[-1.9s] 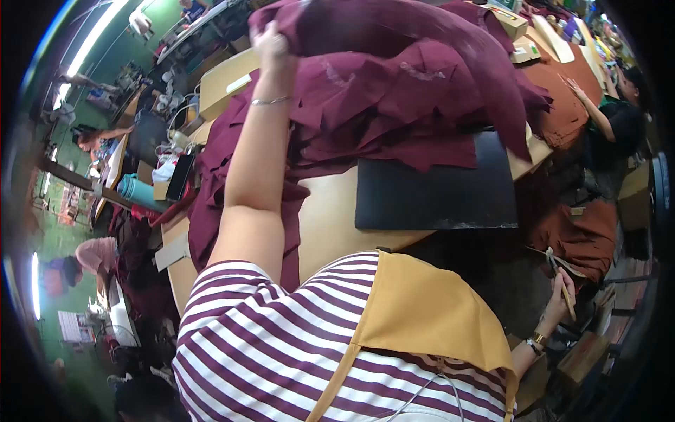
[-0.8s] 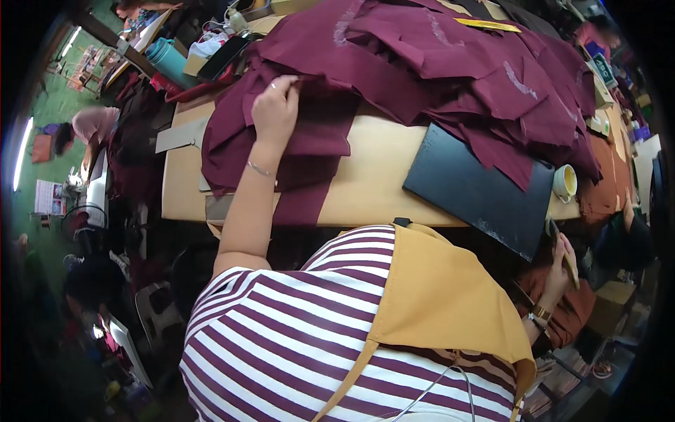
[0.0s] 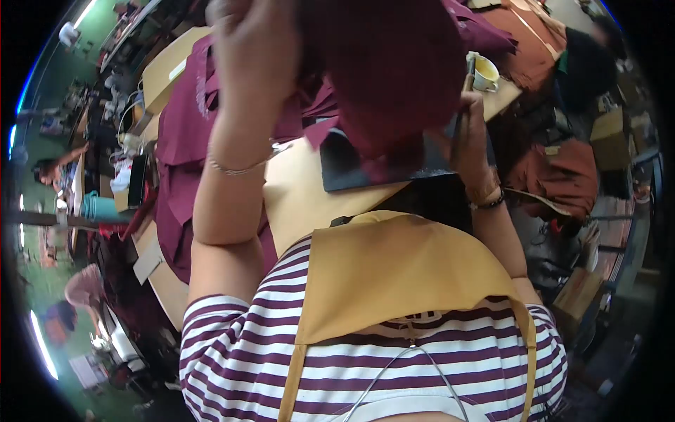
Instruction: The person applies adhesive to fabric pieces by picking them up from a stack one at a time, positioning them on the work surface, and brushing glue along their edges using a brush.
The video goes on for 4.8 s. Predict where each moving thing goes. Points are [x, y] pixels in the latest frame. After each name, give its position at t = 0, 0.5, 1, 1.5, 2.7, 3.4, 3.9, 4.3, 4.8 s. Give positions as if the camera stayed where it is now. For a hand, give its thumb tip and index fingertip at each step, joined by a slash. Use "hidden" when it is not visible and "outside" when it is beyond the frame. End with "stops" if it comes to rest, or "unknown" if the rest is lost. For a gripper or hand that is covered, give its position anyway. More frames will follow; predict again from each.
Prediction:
wooden-handled glue brush: [464, 111] [472, 134] [464, 147] [446, 151] [598, 184] [537, 74] [496, 60] [523, 57] [515, 67]
maroon fabric piece: [380, 74] [361, 117] [383, 118] [400, 121] [493, 201] [424, 140] stops
left hand: outside [259, 115]/[251, 106] [366, 153]/[368, 131] [375, 148]/[370, 139] [422, 158]/[429, 149] [412, 175]/[408, 134] [408, 189]/[394, 141] [418, 176]/[405, 134] [422, 174]/[407, 130]
right hand: [423, 123]/[454, 105] [445, 145]/[468, 129] [436, 163]/[454, 138] [438, 155]/[442, 148] [590, 168]/[599, 171] [528, 64]/[523, 67] [485, 67]/[492, 66] [512, 51]/[512, 58] [505, 73]/[505, 70]

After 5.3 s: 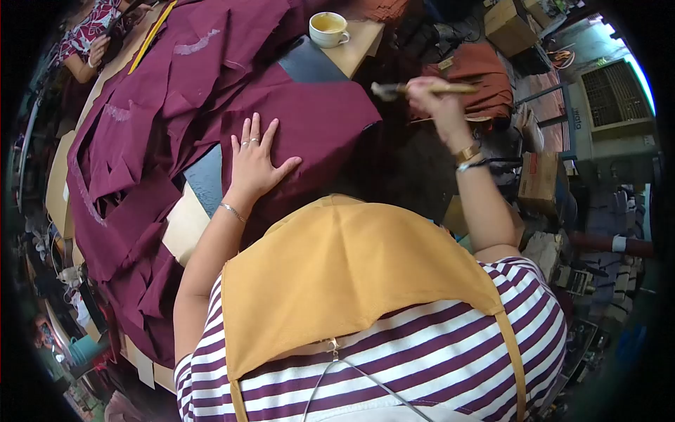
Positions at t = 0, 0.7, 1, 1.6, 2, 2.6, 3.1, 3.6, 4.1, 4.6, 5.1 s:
wooden-handled glue brush: [424, 90] [400, 116] [391, 119] [382, 126] [407, 122] [401, 127] [390, 126] [388, 134] [388, 139] [350, 159] [364, 148]
maroon fabric piece: [301, 132] [302, 131] [302, 124] [302, 132] [290, 125] [295, 117] [298, 119] [300, 113] [301, 115] [304, 108] [306, 107]
left hand: [296, 160]/[274, 120] [298, 152]/[277, 110] [300, 140]/[284, 98] [304, 113]/[305, 75] [295, 172]/[280, 131] [298, 146]/[288, 107] [306, 144]/[292, 101] [299, 155]/[288, 114] [301, 149]/[292, 111] [306, 150]/[293, 107] unknown
right hand: [412, 89]/[410, 83] [395, 123]/[395, 119] [383, 124]/[385, 121] [375, 132]/[374, 127] [405, 123]/[405, 118] [399, 133]/[397, 128] [378, 129]/[378, 121] [385, 139]/[383, 134] [376, 141]/[376, 134] [340, 164]/[338, 154] [362, 152]/[359, 145]

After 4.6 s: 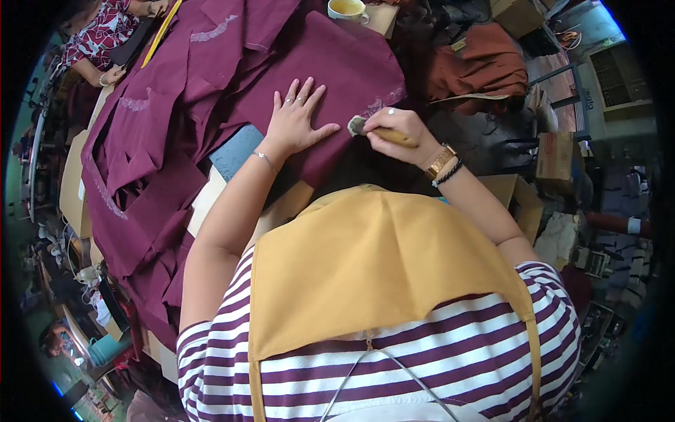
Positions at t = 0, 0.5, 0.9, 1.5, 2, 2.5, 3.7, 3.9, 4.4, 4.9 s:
wooden-handled glue brush: [384, 133] [396, 122] [394, 120] [392, 128] [443, 61] hidden [167, 124] [174, 122] [193, 114] [272, 71]
maroon fabric piece: [327, 90] [329, 88] [330, 87] [333, 86] [321, 68] hidden [334, 405] [329, 378] [317, 361] [317, 361]
maroon fabric piece: hidden hidden hidden hidden [167, 301] [167, 301] [167, 301] [167, 301] [167, 301] [176, 283]
right hand: [374, 137]/[372, 128] [395, 126]/[391, 119] [385, 126]/[382, 119] [388, 133]/[387, 128] [430, 58]/[420, 51] unknown

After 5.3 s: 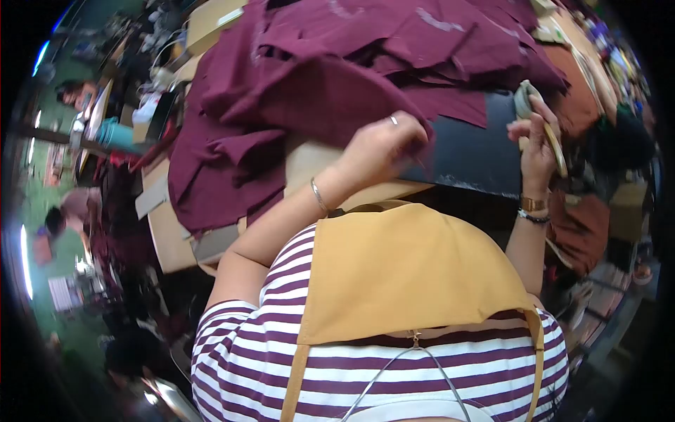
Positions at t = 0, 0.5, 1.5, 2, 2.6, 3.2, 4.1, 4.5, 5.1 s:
wooden-handled glue brush: [546, 132] [464, 146] [516, 160] [512, 176] [590, 217] [583, 187] [573, 160] [554, 94] [564, 113]
maroon fabric piece: [327, 100] [373, 121] [386, 111] [392, 120] [527, 167] [575, 217] [473, 144] [467, 145] [464, 148]
left hand: [405, 153]/[414, 135] [381, 150]/[375, 122] [402, 152]/[418, 158] [416, 139]/[424, 138] [582, 79]/[588, 78] [543, 221]/[551, 202] [448, 186]/[456, 140] [420, 193]/[435, 138] [426, 175]/[431, 134]
right hand: [533, 118]/[527, 100] [445, 157]/[458, 143] [486, 147]/[509, 149] [480, 168]/[507, 168] [570, 184]/[590, 201] unknown

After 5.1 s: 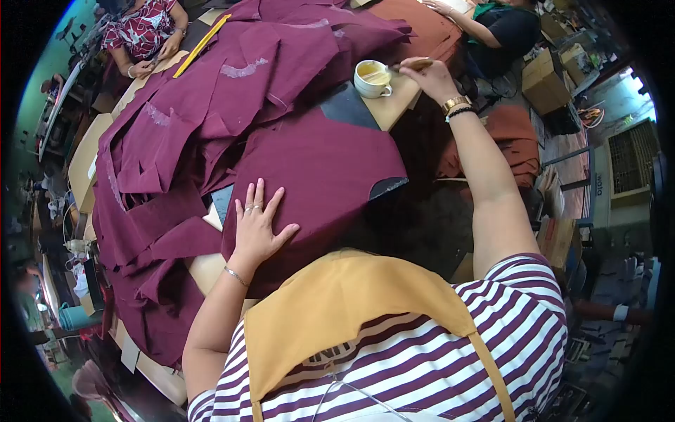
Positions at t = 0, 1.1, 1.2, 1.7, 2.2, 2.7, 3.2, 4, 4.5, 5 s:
wooden-handled glue brush: [404, 66] [415, 193] [424, 191] [435, 186] [408, 184] [411, 185] [409, 193] [406, 204] [363, 207] [376, 211]
maroon fabric piece: [316, 179] [318, 171] [319, 171] [320, 169] [322, 168] [322, 162] [322, 163] [329, 158] [334, 155] [348, 158]
left hand: [297, 227]/[281, 188] [306, 221]/[293, 179] unknown
right hand: [401, 71]/[402, 67] [411, 194]/[414, 187] [423, 190]/[427, 185] [433, 186]/[437, 183] [406, 188]/[408, 185] [404, 189]/[403, 184] [406, 195]/[407, 190] [394, 204]/[398, 200] [362, 212]/[362, 206] [372, 214]/[372, 209]

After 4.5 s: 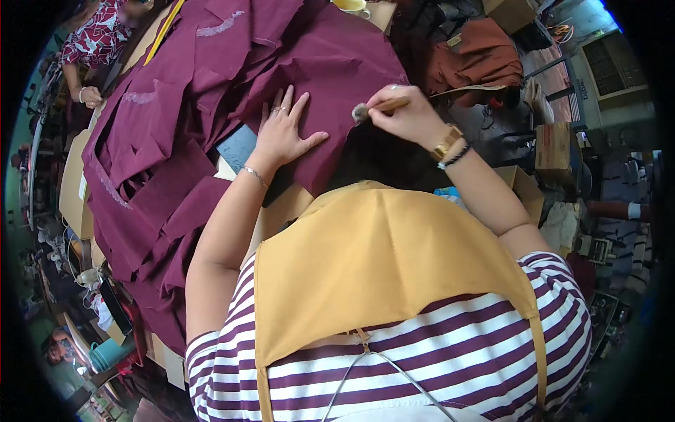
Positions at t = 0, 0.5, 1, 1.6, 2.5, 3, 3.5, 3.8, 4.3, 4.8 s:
wooden-handled glue brush: [381, 107] [394, 108] [405, 99] [381, 113] [282, 78] [191, 62] [208, 56] [271, 52] [390, 42] [409, 55]
maroon fabric piece: [327, 90] [340, 89] [341, 86] [335, 84] [205, 125] [277, 413] [335, 365] [336, 348] hidden hidden
left hand: [324, 137]/[303, 94] [334, 124]/[324, 79] [340, 113]/[335, 72] [335, 106]/[312, 70] [105, 242]/[109, 225] outside [380, 402]/[387, 408] [308, 403]/[310, 414] [172, 224]/[146, 224] [205, 257]/[185, 259]
right hand: [381, 111]/[380, 106] [391, 112]/[389, 108] [395, 105]/[390, 99] [378, 120]/[372, 115] outside [206, 51]/[191, 65] [207, 63]/[192, 70] [261, 58]/[247, 57] [379, 45]/[371, 40] [398, 56]/[391, 49]

